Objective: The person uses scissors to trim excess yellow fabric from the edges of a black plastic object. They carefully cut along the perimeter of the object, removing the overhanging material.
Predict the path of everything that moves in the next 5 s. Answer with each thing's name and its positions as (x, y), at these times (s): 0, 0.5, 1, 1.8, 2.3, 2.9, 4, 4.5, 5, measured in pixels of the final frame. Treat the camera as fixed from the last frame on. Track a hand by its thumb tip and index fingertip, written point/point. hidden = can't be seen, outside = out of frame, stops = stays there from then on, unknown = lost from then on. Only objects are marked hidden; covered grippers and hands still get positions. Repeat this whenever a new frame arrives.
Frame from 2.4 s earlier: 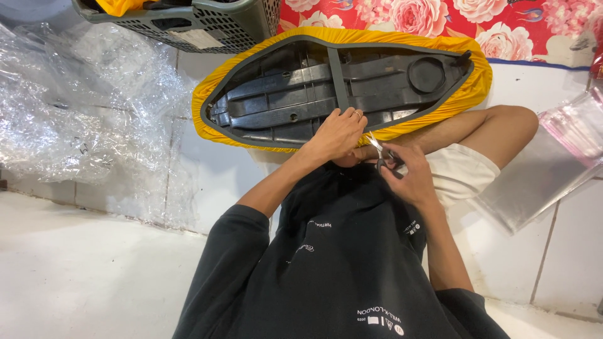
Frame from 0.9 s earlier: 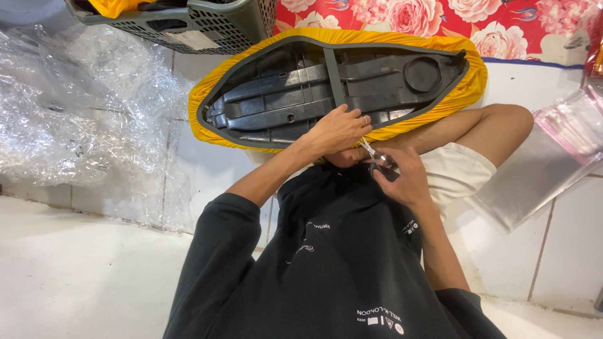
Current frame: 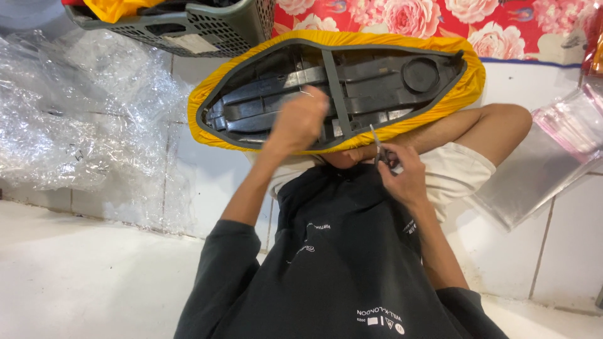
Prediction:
black-handled scissors: (381, 153) (378, 154) (380, 152) (369, 154) (373, 153) (375, 154) (366, 156) (366, 154) (373, 150)
left hand: (321, 106)/(322, 107) (185, 121)/(183, 106) (353, 136)/(350, 135) (350, 127)/(346, 129) (353, 138)/(345, 136) (351, 137)/(344, 137) (353, 143)/(351, 133) stops
right hand: (378, 163)/(383, 146) (376, 162)/(379, 145) (371, 162)/(382, 145) (366, 170)/(377, 146) (368, 167)/(380, 147) (370, 168)/(381, 147) (361, 168)/(371, 151) (364, 167)/(375, 151) (371, 163)/(382, 145)

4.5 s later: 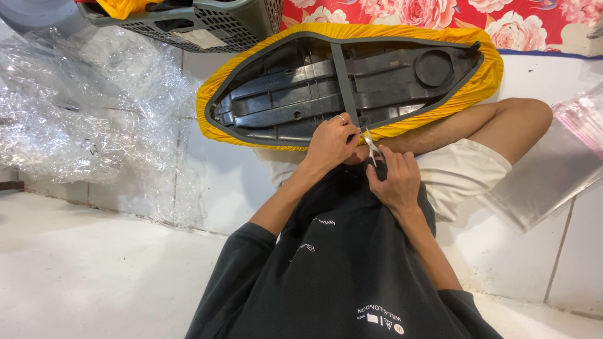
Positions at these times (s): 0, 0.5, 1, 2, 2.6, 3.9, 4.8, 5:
black-handled scissors: (372, 151) (380, 146) (380, 155) (368, 155) (371, 155) (370, 154) (399, 153) (396, 149)
black plastic seat with yellow cover: (349, 87) (347, 85) (347, 86) (349, 87) (349, 87) (350, 87) (334, 87) (334, 87)
left hand: (360, 133)/(356, 136) (360, 135)/(356, 131) (360, 132)/(356, 128) (357, 133)/(354, 131) (357, 133)/(354, 130) (349, 129)/(351, 132) (194, 128)/(195, 97) (180, 104)/(182, 101)
right hand: (370, 164)/(381, 147) (378, 160)/(389, 142) (375, 167)/(387, 146) (364, 168)/(374, 155) (367, 167)/(376, 155) (370, 167)/(375, 151) (391, 156)/(398, 144) (390, 157)/(396, 142)

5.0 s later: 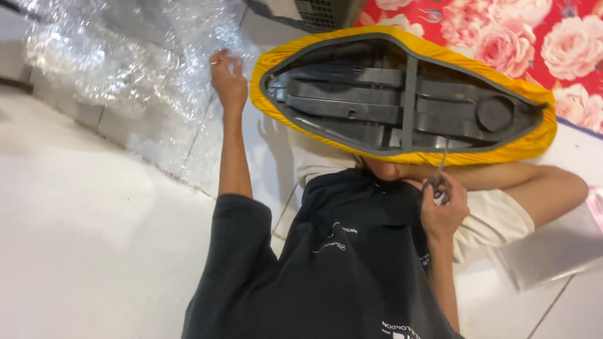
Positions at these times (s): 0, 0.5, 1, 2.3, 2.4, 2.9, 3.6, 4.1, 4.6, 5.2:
black-handled scissors: (440, 179) (436, 177) (434, 175) (414, 177) (415, 178) (417, 174) (416, 171) (437, 173) (431, 180) (423, 175)
left hand: (236, 63)/(239, 61) (409, 164)/(406, 156) (402, 151)/(395, 151) (400, 148)/(408, 148) (400, 148)/(409, 148) (400, 149)/(411, 146) (400, 151)/(419, 133) (407, 155)/(416, 141) (426, 150)/(412, 153) (412, 139)/(403, 143)
right hand: (431, 184)/(443, 173) (426, 182)/(442, 171) (423, 183)/(439, 170) (406, 189)/(417, 173) (407, 191)/(418, 174) (417, 188)/(421, 168) (433, 173)/(406, 171) (457, 180)/(425, 168) (446, 188)/(420, 175) (415, 190)/(435, 169)

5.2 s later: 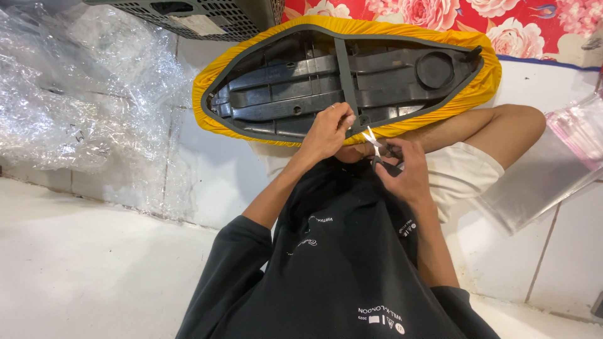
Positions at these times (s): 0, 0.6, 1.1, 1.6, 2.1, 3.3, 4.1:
black-handled scissors: (379, 149) (375, 151) (375, 152) (374, 152) (375, 155) (401, 147) (376, 150)
left hand: (355, 118)/(350, 124) (353, 127)/(359, 127) (358, 135)/(359, 131) (365, 132)/(357, 130) (367, 142)/(364, 127) (199, 69)/(215, 80) (347, 129)/(350, 121)
right hand: (375, 165)/(388, 140) (371, 164)/(381, 145) (372, 163)/(381, 145) (371, 164)/(379, 147) (370, 164)/(379, 149) (394, 157)/(405, 143) (373, 167)/(385, 145)

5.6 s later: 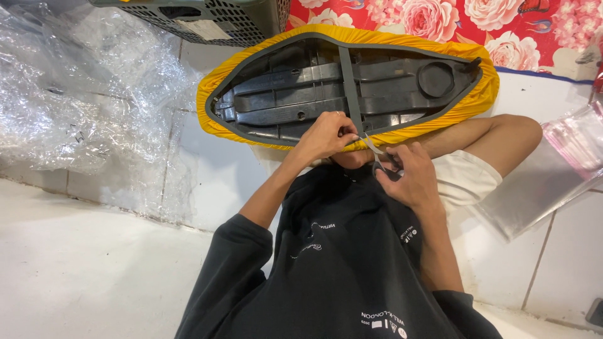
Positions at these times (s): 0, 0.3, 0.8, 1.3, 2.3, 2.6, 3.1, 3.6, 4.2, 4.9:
black-handled scissors: (379, 155) (376, 155) (377, 154) (372, 151) (425, 149) (418, 149) (408, 153) (395, 150) stops
black plastic seat with yellow cover: (348, 89) (349, 89) (348, 89) (349, 89) (350, 89) (350, 89) (350, 89) (350, 89) (360, 92) (360, 93)
left hand: (355, 138)/(355, 135) (359, 134)/(354, 132) (356, 136)/(351, 133) (354, 135)/(352, 131) (198, 88)/(198, 86) (190, 110)/(193, 110) (184, 104)/(178, 81) (370, 140)/(367, 124) (372, 133)/(368, 133) (371, 140)/(366, 136)
right hand: (375, 171)/(390, 153) (375, 168)/(388, 152) (374, 168)/(389, 151) (371, 164)/(383, 146) (416, 159)/(427, 144) (413, 158)/(420, 149) (401, 162)/(410, 150) (392, 162)/(404, 142) (394, 164)/(404, 146) (389, 164)/(400, 145)

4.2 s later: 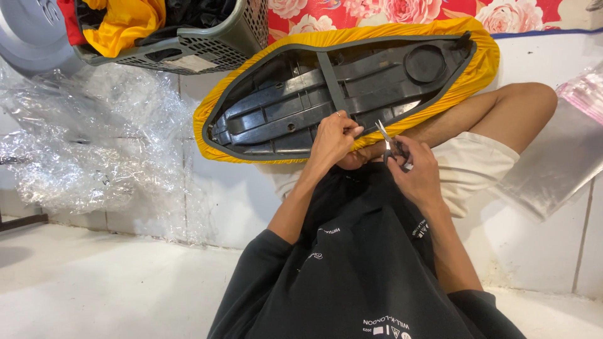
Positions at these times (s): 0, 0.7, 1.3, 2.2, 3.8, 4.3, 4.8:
black-handled scissors: (390, 144) (387, 145) (435, 135) (405, 137) hidden hidden hidden
black plastic seat with yellow cover: (345, 91) (346, 92) (340, 95) (347, 91) (339, 87) (335, 88) (331, 97)
left hand: (362, 131)/(359, 132) (362, 137)/(358, 134) (365, 129)/(354, 137) (323, 156)/(316, 151) (208, 127)/(193, 122) (198, 133)/(196, 132) (202, 133)/(196, 135)
right hand: (389, 159)/(397, 138) (384, 159)/(391, 138) (422, 141)/(436, 127) (398, 147)/(407, 126) unknown

